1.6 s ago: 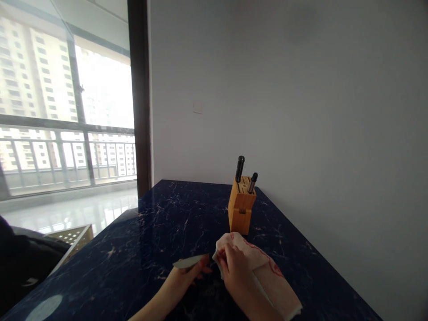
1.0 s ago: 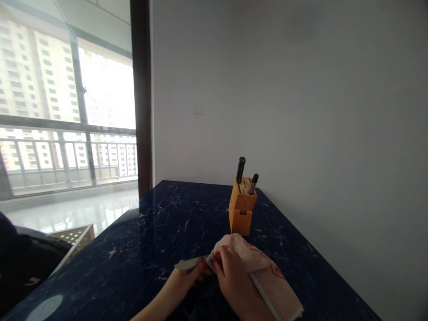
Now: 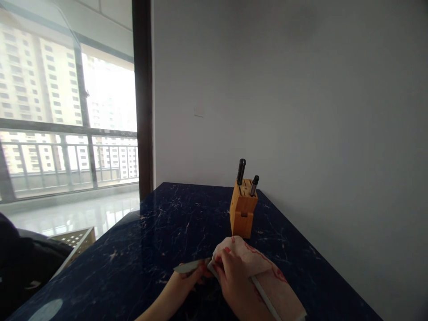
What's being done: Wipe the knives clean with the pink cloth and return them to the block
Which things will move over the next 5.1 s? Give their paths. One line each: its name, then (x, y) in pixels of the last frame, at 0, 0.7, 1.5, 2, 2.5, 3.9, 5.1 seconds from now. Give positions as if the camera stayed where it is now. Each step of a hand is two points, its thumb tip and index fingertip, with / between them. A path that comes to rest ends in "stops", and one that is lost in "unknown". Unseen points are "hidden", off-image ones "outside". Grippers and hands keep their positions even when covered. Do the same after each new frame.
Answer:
pink patterned cloth: (259, 270) (263, 271) (260, 271) (261, 272) (265, 272) (263, 273) (267, 274)
left hand: (207, 265)/(210, 267) (206, 264)/(210, 266) (207, 265)/(210, 269) (203, 259)/(208, 268) (200, 257)/(204, 270) (202, 266)/(207, 278) (195, 254)/(200, 268)
right hand: (222, 266)/(215, 264) (229, 262)/(223, 260) (223, 262)/(216, 260) (227, 265)/(221, 263) (231, 255)/(227, 257) (229, 260)/(224, 259) (237, 252)/(233, 251)

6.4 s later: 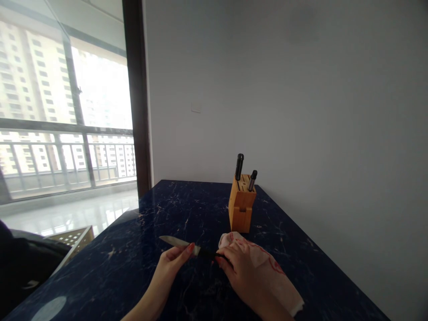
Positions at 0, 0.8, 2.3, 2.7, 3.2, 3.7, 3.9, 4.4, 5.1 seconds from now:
small black-handled knife: (196, 250) (193, 250) (202, 257) (199, 258) stops
left hand: (194, 247)/(198, 248) (192, 246)/(194, 250) (206, 259)/(208, 258) (208, 259)/(207, 255) (207, 260)/(207, 255) (207, 259)/(208, 256) (206, 258)/(207, 253) (205, 258)/(206, 253) (206, 261)/(208, 261)

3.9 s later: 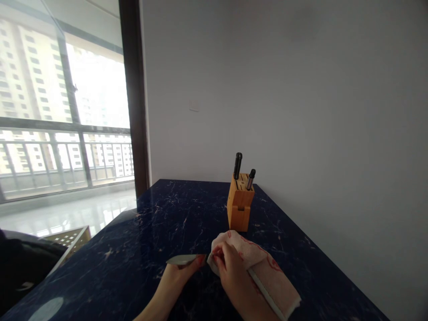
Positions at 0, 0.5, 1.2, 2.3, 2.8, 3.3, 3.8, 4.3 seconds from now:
left hand: (204, 257)/(205, 252) (203, 256)/(205, 252) (205, 259)/(206, 260) (203, 256)/(204, 252) (204, 257)/(204, 253) (206, 260)/(206, 261) (201, 253)/(202, 254) (194, 248)/(196, 252)
right hand: (220, 258)/(214, 254) (216, 261)/(214, 248) (215, 260)/(208, 263) (216, 261)/(208, 260) (217, 262)/(208, 260) (214, 265)/(206, 264) (223, 256)/(216, 257) (227, 248)/(222, 248)

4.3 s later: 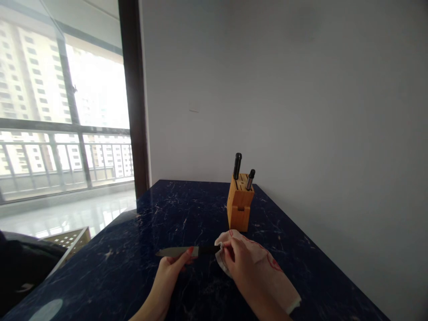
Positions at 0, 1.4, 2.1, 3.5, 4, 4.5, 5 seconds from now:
small black-handled knife: (195, 251) (196, 258) (197, 254) (196, 245) (244, 203) (253, 176) (243, 180)
pink patterned cloth: (259, 265) (254, 265) (256, 264) (250, 261) stops
left hand: (194, 248)/(196, 252) (204, 260)/(207, 256) (196, 251)/(198, 252) (189, 244)/(190, 243) (201, 254)/(207, 274) (200, 254)/(198, 289) (200, 255)/(198, 291)
right hand: (227, 249)/(222, 249) (216, 262)/(209, 261) (223, 252)/(217, 254) (221, 245)/(216, 239) (264, 203)/(260, 197) (262, 168)/(259, 168) (246, 163)/(250, 157)

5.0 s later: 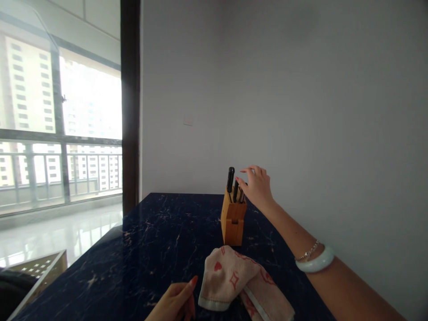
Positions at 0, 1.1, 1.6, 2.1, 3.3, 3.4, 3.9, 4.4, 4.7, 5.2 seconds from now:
large knife with steel and black handle: (242, 196) (250, 177) (230, 210) (176, 268) (202, 255) (203, 257) (207, 274) (205, 281) (208, 277) (206, 282)
pink patterned cloth: (244, 277) (244, 277) (244, 277) (244, 277) (256, 273) (256, 273) (255, 276) (253, 278) stops
left hand: (196, 273)/(194, 314) (196, 276)/(194, 318) (204, 286)/outside (197, 276)/(203, 274) (187, 271)/(187, 285) (188, 272)/(186, 290) (192, 280)/(189, 302) (194, 287)/(192, 305) stops
right hand: (239, 178)/(242, 172) (257, 161)/(256, 157) (261, 201)/(264, 204) (214, 272)/(212, 279) (223, 274)/(221, 276) (223, 269)/(222, 270) (220, 277)/(220, 278) (217, 279)/(211, 278) (215, 282)/(207, 285) (218, 279)/(210, 279)

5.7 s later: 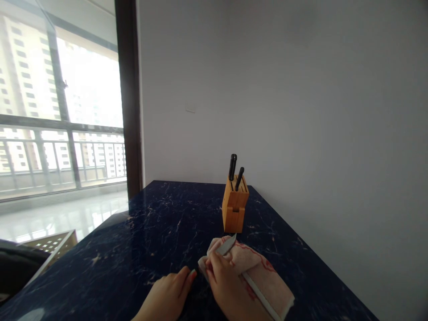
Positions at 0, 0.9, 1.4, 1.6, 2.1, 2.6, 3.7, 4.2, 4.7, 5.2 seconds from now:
large knife with steel and black handle: (206, 263) (208, 269) (205, 265) (205, 265) (204, 262) (203, 261) (199, 253) (200, 253) (197, 252) (195, 250)
pink patterned cloth: (251, 268) (270, 266) (263, 263) (261, 264) (264, 265) (252, 269) (235, 249) (245, 250) stops
left hand: (192, 271)/(190, 286) (192, 271)/(189, 294) (192, 268)/(190, 290) (191, 268)/(189, 289) (191, 268)/(191, 285) (192, 269)/(191, 288) (190, 266)/(185, 274) (187, 260)/(185, 262) (184, 258)/(179, 262) (180, 258)/(176, 263)
right hand: (214, 268)/(205, 266) (241, 241)/(239, 242) (228, 260)/(223, 253) (227, 263)/(218, 258) (225, 246)/(222, 240) (211, 265)/(204, 261) (243, 257)/(230, 252) (218, 261)/(211, 253) (225, 244)/(221, 245) (233, 237)/(231, 234)

